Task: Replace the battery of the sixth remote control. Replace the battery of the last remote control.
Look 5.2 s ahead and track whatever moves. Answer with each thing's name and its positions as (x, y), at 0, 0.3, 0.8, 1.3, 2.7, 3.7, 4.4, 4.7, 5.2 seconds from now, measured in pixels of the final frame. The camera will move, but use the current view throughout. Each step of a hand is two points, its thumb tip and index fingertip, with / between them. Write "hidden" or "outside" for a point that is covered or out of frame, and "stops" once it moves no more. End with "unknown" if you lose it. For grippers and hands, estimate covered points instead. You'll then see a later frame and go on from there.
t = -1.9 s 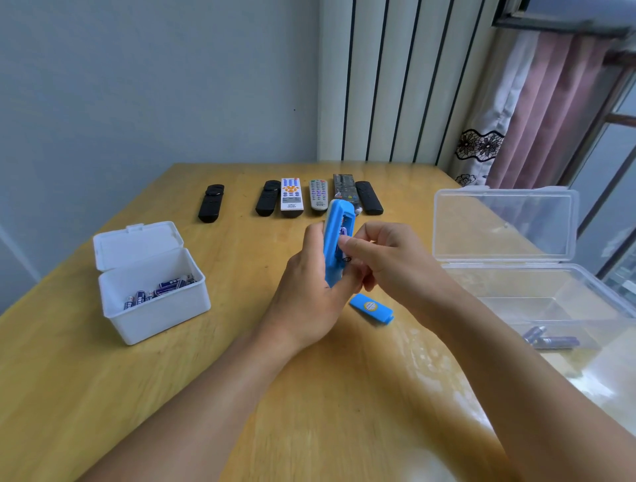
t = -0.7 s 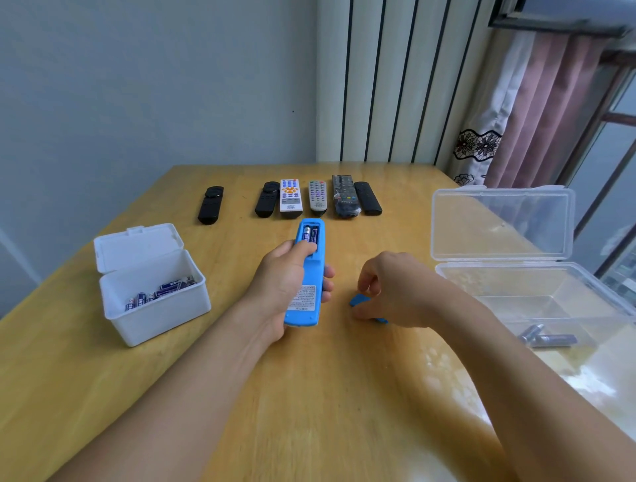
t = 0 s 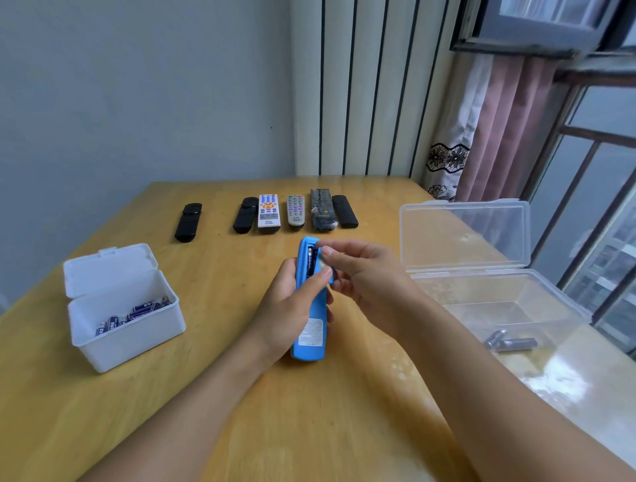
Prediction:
blue and white remote control: (312, 298) (312, 298) (312, 297) (311, 296) (232, 178) (224, 214) stops
slim black remote control: (188, 222) (188, 222) (188, 222) (188, 222) (188, 222) (186, 220) (303, 237) (313, 289) (316, 285)
black battery cover: hidden hidden hidden hidden hidden hidden (284, 216) (314, 260) (324, 259)
left hand: (327, 265)/(324, 273) (331, 268)/(328, 270) (336, 274)/(331, 266) (324, 262)/(331, 267) (263, 250)/(239, 240) (208, 249)/(228, 254) (228, 223)/(290, 244) (319, 273)/(337, 272) (324, 272)/(337, 272)
right hand: (320, 254)/(314, 250) (317, 251)/(332, 246) (323, 253)/(331, 253) (318, 245)/(318, 254) (226, 188)/(232, 178) (167, 242)/(176, 228) (314, 188)/(297, 198) (317, 255)/(316, 238) (320, 260)/(328, 228)

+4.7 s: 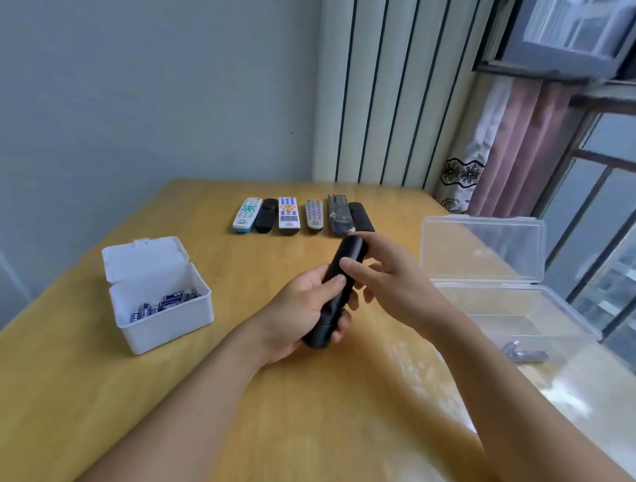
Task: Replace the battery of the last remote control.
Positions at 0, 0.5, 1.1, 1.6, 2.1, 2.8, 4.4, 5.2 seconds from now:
slim black remote control: (335, 291) (337, 288) (335, 286) (335, 285) (319, 285) (328, 296) (317, 288) (314, 295)
black battery cover: (346, 263) (353, 263) (352, 264) (353, 257) (360, 323) (362, 329) stops
small blue battery: hidden hidden hidden hidden (336, 255) (345, 266) (332, 258) hidden
small blue battery: hidden hidden hidden hidden (328, 252) (339, 264) hidden hidden
left hand: (345, 276)/(360, 277) (349, 276)/(360, 277) (347, 270)/(356, 271) (340, 255)/(355, 288) (322, 262)/(339, 275) (338, 271)/(354, 271) (333, 262)/(338, 272) unknown
right hand: (343, 259)/(342, 243) (344, 264)/(353, 234) (333, 255)/(349, 238) (340, 247)/(346, 234) (363, 287)/(358, 290) (356, 253)/(345, 253) (335, 249)/(338, 243) unknown

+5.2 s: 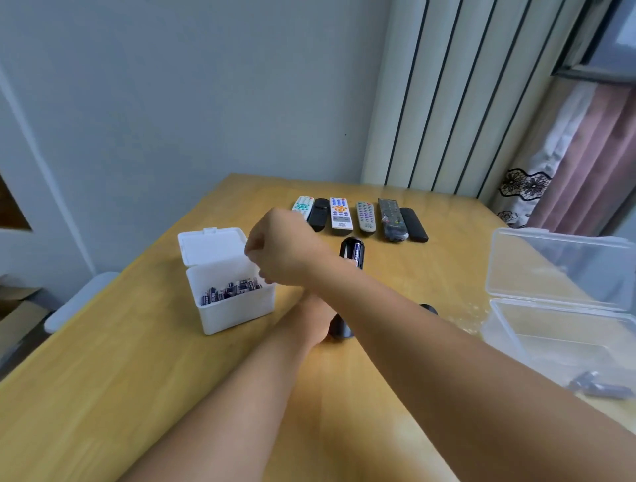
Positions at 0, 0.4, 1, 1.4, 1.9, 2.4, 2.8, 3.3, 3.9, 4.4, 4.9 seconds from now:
slim black remote control: (375, 297) (373, 300) (372, 307) (368, 306) (369, 311) (369, 306) (369, 309) (364, 311) (364, 310) (355, 309) (353, 301)
small blue battery: hidden (390, 267) (396, 281) (390, 280) (392, 287) (396, 277) (397, 280) (388, 289) (390, 285) (387, 286) (387, 294)

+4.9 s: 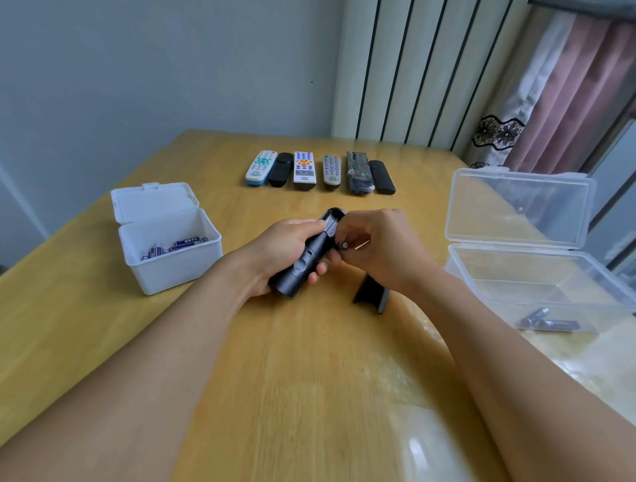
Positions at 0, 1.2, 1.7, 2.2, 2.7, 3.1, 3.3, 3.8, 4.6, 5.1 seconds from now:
slim black remote control: (308, 253) hidden (320, 246) (354, 275) (354, 275) (347, 268) (344, 262) (338, 254) (339, 258) (346, 263)
small blue battery: (534, 318) (534, 318) (534, 318) (534, 318) (503, 265) (475, 218) (385, 222) (363, 214) (358, 211) (365, 216)

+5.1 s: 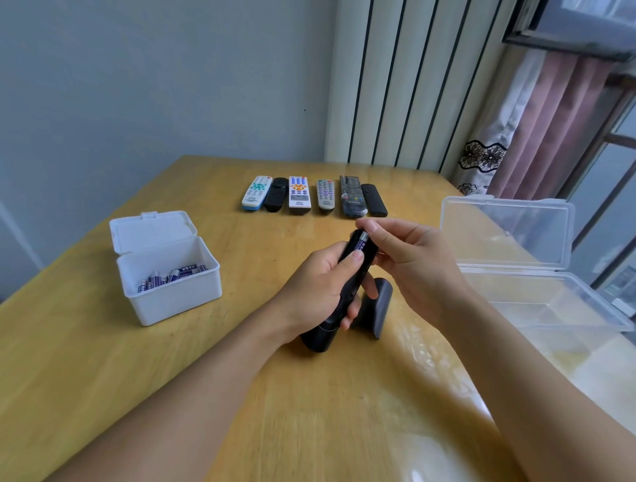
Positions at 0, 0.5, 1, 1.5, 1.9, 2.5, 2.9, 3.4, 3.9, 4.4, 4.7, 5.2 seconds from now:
slim black remote control: (342, 289) (344, 301) (347, 306) (349, 301) (342, 288) (333, 286) (335, 285) (344, 288) (318, 278) (320, 290) (337, 289) (338, 273)
black battery cover: (374, 307) (374, 307) (374, 307) (374, 307) (374, 307) (374, 307) (374, 307) (374, 307) (374, 307) (366, 258) (351, 260) (353, 242)
small blue battery: (360, 244) (363, 257) (366, 263) (364, 260) (351, 243) (341, 243) (346, 241) (358, 242) (326, 236) (329, 253) hidden hidden
small blue battery: (493, 334) (493, 334) (486, 287) (480, 243) (366, 256) (350, 260) (354, 252) (368, 245) (335, 238) (337, 256) hidden hidden
left hand: (362, 250)/(372, 261) (364, 260)/(374, 280) (368, 267)/(380, 284) (361, 258)/(379, 276) (349, 251)/(361, 269) (345, 254)/(355, 266) (351, 252)/(360, 266) (368, 254)/(376, 259) (333, 250)/(344, 251) (337, 250)/(347, 272) (349, 247)/(371, 271) (345, 244)/(373, 251)
right hand: (368, 227)/(357, 229) (436, 261)/(444, 277) (506, 330)/(488, 324) (486, 254)/(484, 249) (362, 263)/(366, 258) (354, 269)/(345, 265) (350, 267)/(352, 248) (362, 253)/(360, 235) (349, 281)/(370, 275) (347, 292)/(373, 223) (337, 292)/(358, 223) (342, 257)/(361, 213)

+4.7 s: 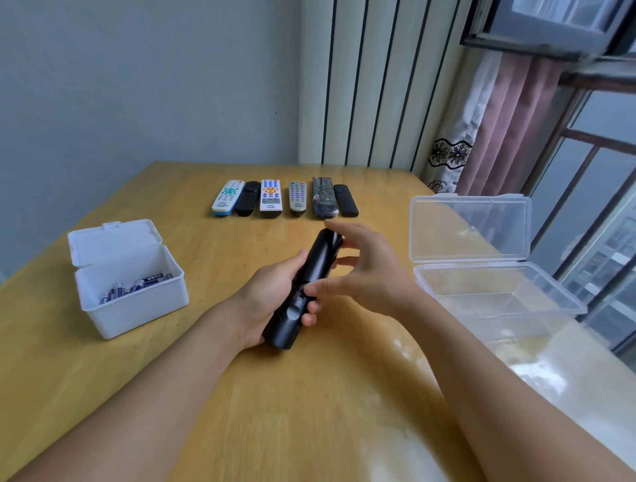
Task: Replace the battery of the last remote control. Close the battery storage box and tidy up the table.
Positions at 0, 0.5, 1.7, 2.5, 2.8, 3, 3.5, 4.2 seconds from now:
slim black remote control: (303, 290) (303, 275) (310, 261) (307, 263) (305, 255) (287, 218) (193, 186) (199, 195)
black battery cover: (319, 260) (319, 243) (322, 236) (318, 240) (320, 237) (313, 204) hidden hidden
white lidded battery box: (129, 283) (129, 283) (129, 283) (129, 283) (129, 283) (129, 283) (129, 283) (143, 280)
left hand: (314, 248)/(338, 271) (309, 245)/(338, 251) (296, 235)/(331, 251) (294, 238)/(320, 256) (290, 225)/(321, 258) (233, 192)/(257, 207) (117, 187)/(132, 189) (36, 209)/(96, 226)
right hand: (303, 293)/(324, 224) (307, 258)/(326, 214) (309, 258)/(330, 205) (305, 257)/(328, 208) (338, 224)/(334, 216) (326, 201)/(320, 194) (198, 200)/(202, 200) (160, 193)/(175, 232)

